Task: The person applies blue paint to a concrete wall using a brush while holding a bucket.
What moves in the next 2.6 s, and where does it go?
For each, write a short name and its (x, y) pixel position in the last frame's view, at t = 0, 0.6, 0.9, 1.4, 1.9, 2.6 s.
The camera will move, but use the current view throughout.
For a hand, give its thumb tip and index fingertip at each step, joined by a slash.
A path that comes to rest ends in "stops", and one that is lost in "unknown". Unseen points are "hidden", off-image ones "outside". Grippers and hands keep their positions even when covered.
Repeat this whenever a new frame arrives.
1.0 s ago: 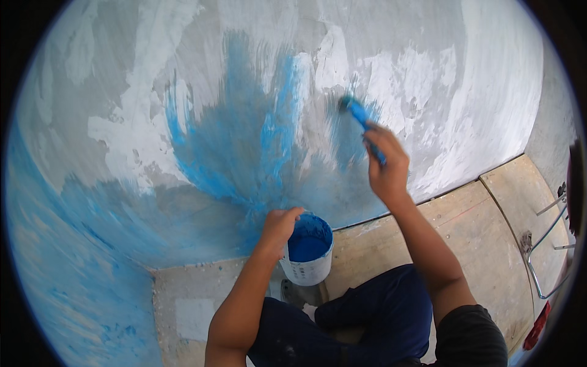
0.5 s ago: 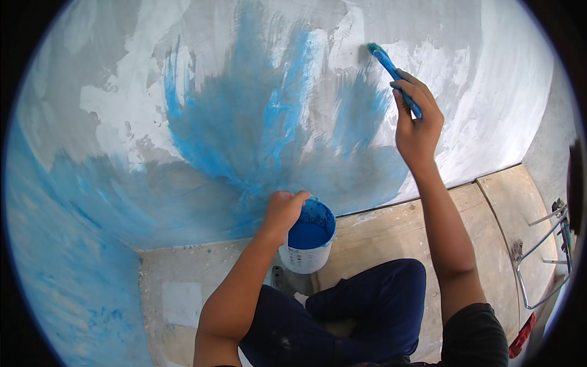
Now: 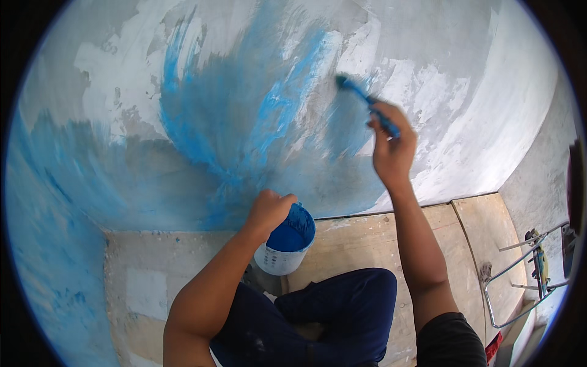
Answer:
blue paintbrush: (367, 101) (371, 95) (322, 154) (348, 104) (376, 67) (326, 118)
white bucket of blue paint: (285, 239) (280, 241) (281, 241) (280, 242) (275, 245) (282, 244)
right hand: (373, 119)/(370, 107) (380, 112)/(376, 98) (331, 171)/(325, 162) (357, 125)/(353, 113) (382, 84)/(381, 71) (336, 147)/(323, 132)

